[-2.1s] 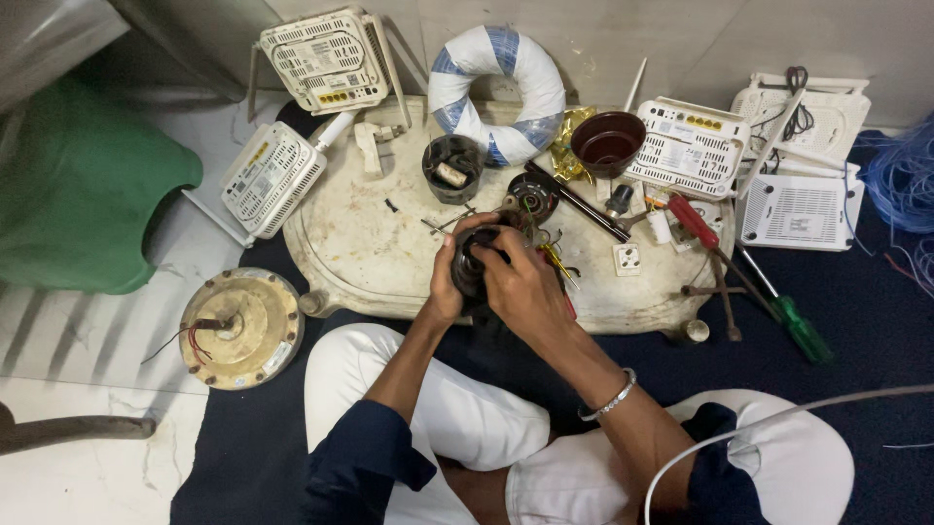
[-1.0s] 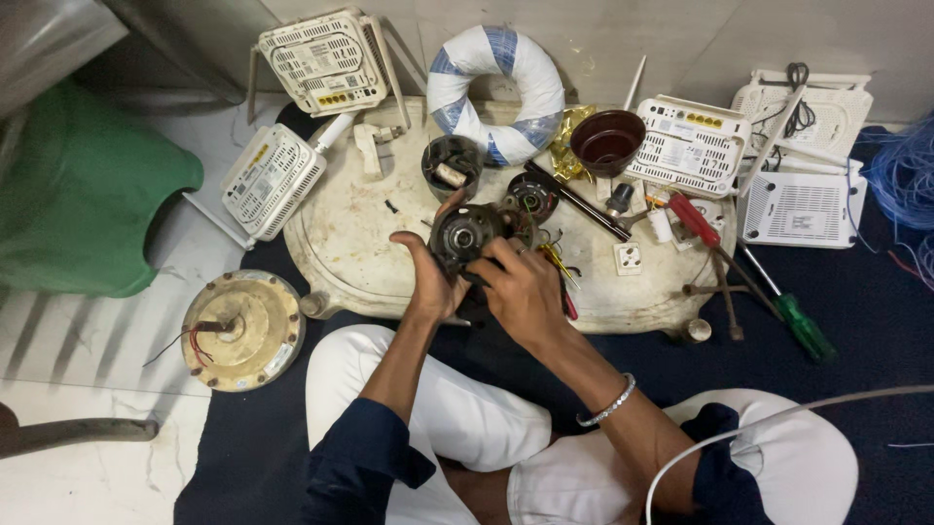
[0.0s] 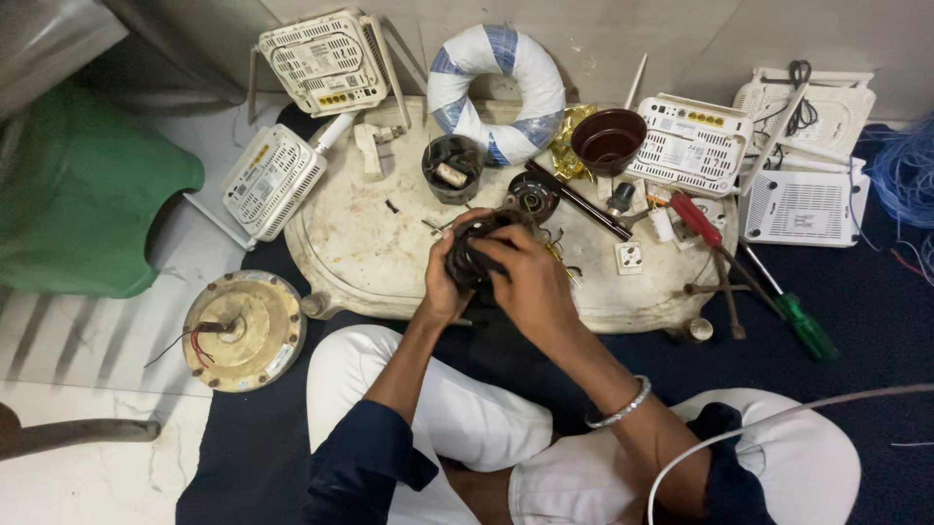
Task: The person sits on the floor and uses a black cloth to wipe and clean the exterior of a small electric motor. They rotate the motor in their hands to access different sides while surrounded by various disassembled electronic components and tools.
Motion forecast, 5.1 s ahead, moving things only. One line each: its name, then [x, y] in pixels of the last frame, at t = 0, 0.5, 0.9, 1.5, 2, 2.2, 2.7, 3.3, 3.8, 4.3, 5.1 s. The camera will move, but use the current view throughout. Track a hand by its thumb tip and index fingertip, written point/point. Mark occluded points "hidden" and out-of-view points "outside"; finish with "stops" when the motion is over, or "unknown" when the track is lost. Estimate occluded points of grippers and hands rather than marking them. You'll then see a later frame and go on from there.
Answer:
right hand: [491, 273]/[475, 243] [498, 272]/[470, 248] [489, 287]/[470, 269] [494, 280]/[473, 258] [498, 279]/[477, 253] [491, 277]/[480, 248] [491, 262]/[490, 238] [477, 288]/[470, 253] [472, 278]/[469, 250] [470, 273]/[472, 245] [467, 273]/[479, 259]

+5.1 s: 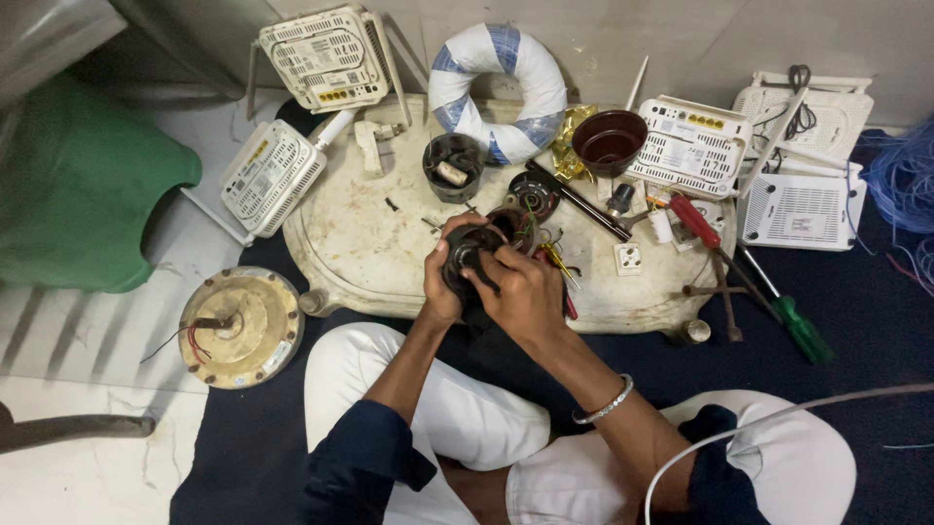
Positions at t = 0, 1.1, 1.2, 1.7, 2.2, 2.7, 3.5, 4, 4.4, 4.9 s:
right hand: [467, 272]/[479, 258] [473, 273]/[483, 247] [472, 274]/[482, 249] [484, 279]/[459, 259] [463, 277]/[481, 239] [475, 267]/[470, 250] [472, 279]/[489, 259] [489, 279]/[470, 262] [476, 278]/[486, 265] [469, 279]/[475, 253]

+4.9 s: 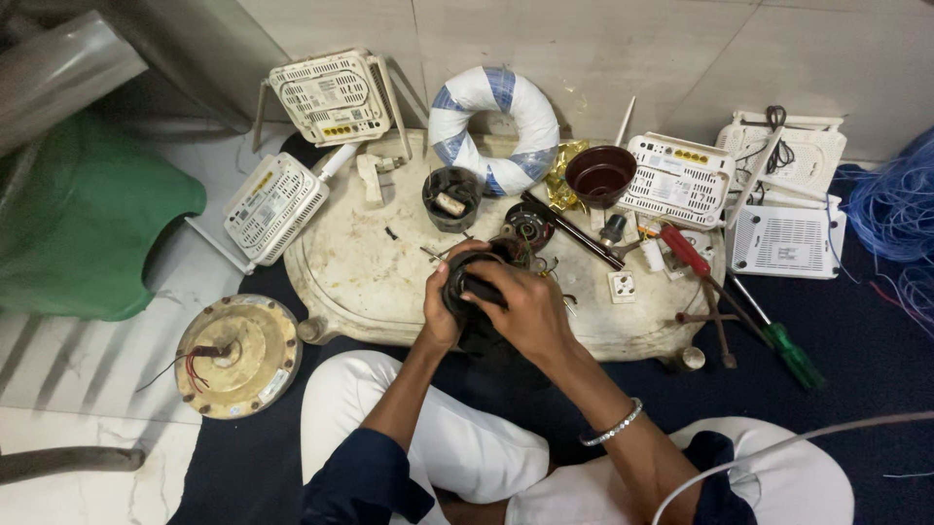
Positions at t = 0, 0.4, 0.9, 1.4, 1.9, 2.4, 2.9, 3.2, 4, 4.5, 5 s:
black cloth: [486, 334] [484, 332] [497, 339] [493, 334] [497, 336] [493, 336] [498, 332] [505, 331] [487, 334] [494, 337] [493, 338]
right hand: [470, 299]/[476, 273] [470, 307]/[470, 277] [469, 297]/[491, 281] [480, 291]/[485, 263] [494, 288]/[480, 263] [481, 298]/[479, 268] [475, 293]/[495, 284] [499, 260]/[511, 246] [479, 304]/[469, 278] [482, 287]/[475, 271] [487, 299]/[476, 275]

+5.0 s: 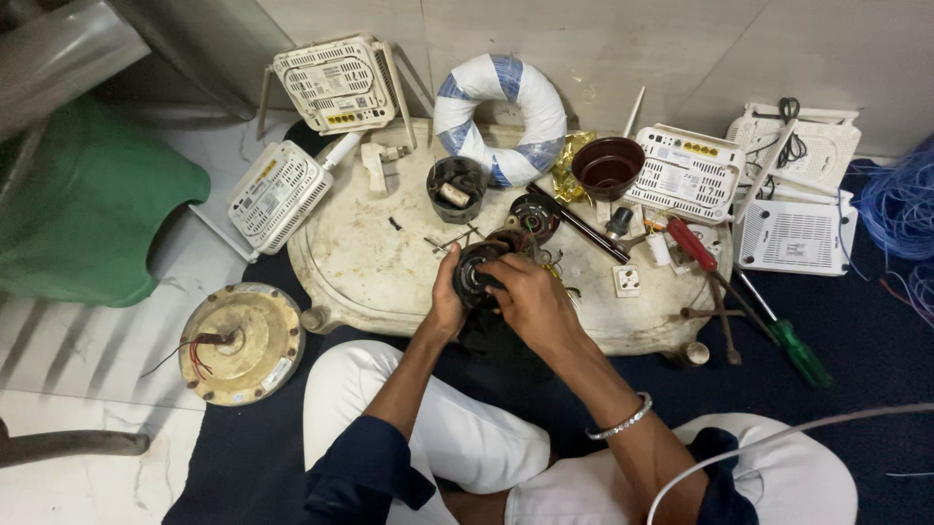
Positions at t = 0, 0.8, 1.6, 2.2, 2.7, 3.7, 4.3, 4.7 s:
left hand: [451, 247]/[492, 253] [456, 246]/[496, 253] [453, 245]/[497, 247] [465, 257]/[503, 250] [466, 254]/[506, 253] [458, 250]/[499, 248] [458, 245]/[501, 245] [467, 259]/[501, 249]

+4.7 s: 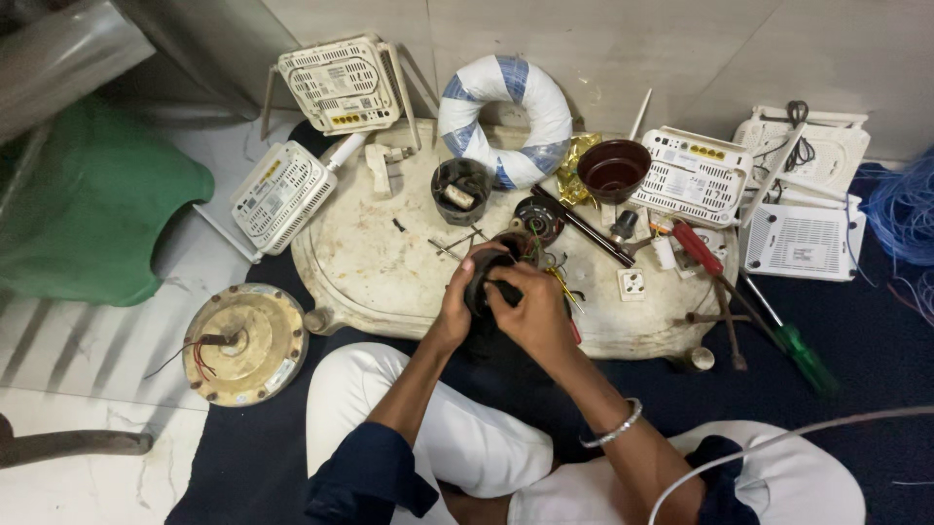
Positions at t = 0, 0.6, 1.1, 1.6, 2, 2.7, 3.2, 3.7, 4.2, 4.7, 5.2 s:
round black motor cover: [490, 284] [484, 285] [490, 283] [490, 285] [494, 283] [490, 283] [475, 273] stops
left hand: [467, 260]/[501, 250] [463, 255]/[499, 255] [470, 259]/[503, 258] [471, 257]/[505, 258] [477, 258]/[505, 253] [470, 256]/[505, 259] [447, 244]/[492, 244] [432, 241]/[482, 237] [429, 240]/[481, 233] [430, 239]/[483, 234] [438, 244]/[485, 240]
right hand: [492, 288]/[494, 272] [489, 300]/[480, 284] [485, 283]/[487, 280] [492, 299]/[484, 286] [493, 284]/[493, 279] [490, 291]/[493, 276] [501, 275]/[501, 272] [516, 271]/[514, 257] [514, 281]/[510, 259] [514, 286]/[510, 258] [491, 281]/[481, 267]

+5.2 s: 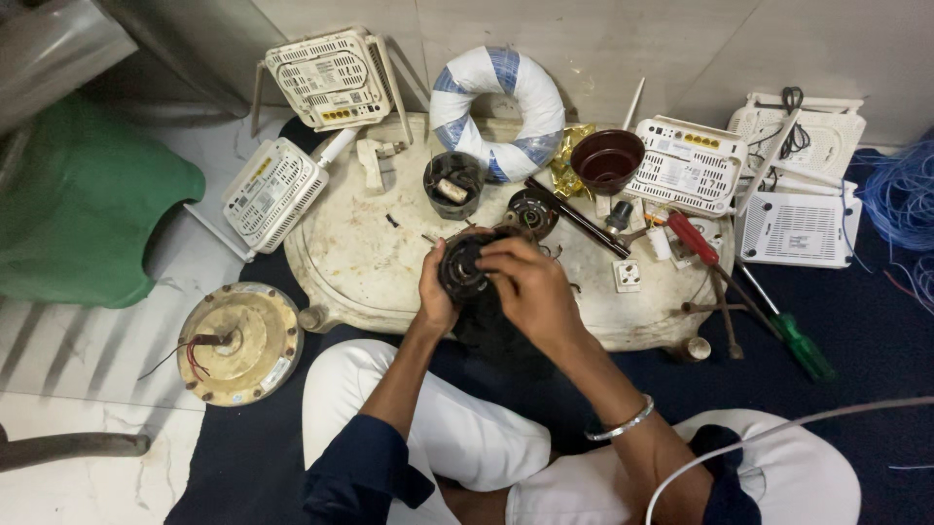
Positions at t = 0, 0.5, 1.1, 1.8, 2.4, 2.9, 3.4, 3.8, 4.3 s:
round black motor cover: [468, 267] [469, 260] [473, 250] [486, 250] [477, 244] [476, 252] stops
black cloth: [499, 325] [503, 323] [506, 318] [507, 319] [505, 315] [505, 295] [512, 296] [511, 300] [510, 307]
left hand: [437, 239]/[485, 234] [434, 236]/[480, 221] [434, 233]/[458, 207] [486, 271]/[472, 218] [482, 254]/[464, 215] [477, 251]/[468, 216] [496, 274]/[476, 214] [497, 288]/[488, 226] [478, 290]/[484, 226]
right hand: [492, 276]/[481, 262] [491, 282]/[484, 259] [519, 253]/[510, 237] [523, 240]/[518, 231] [506, 256]/[499, 232] [512, 265]/[512, 207] [539, 245]/[545, 218] [520, 238]/[515, 215] [511, 250]/[515, 232]

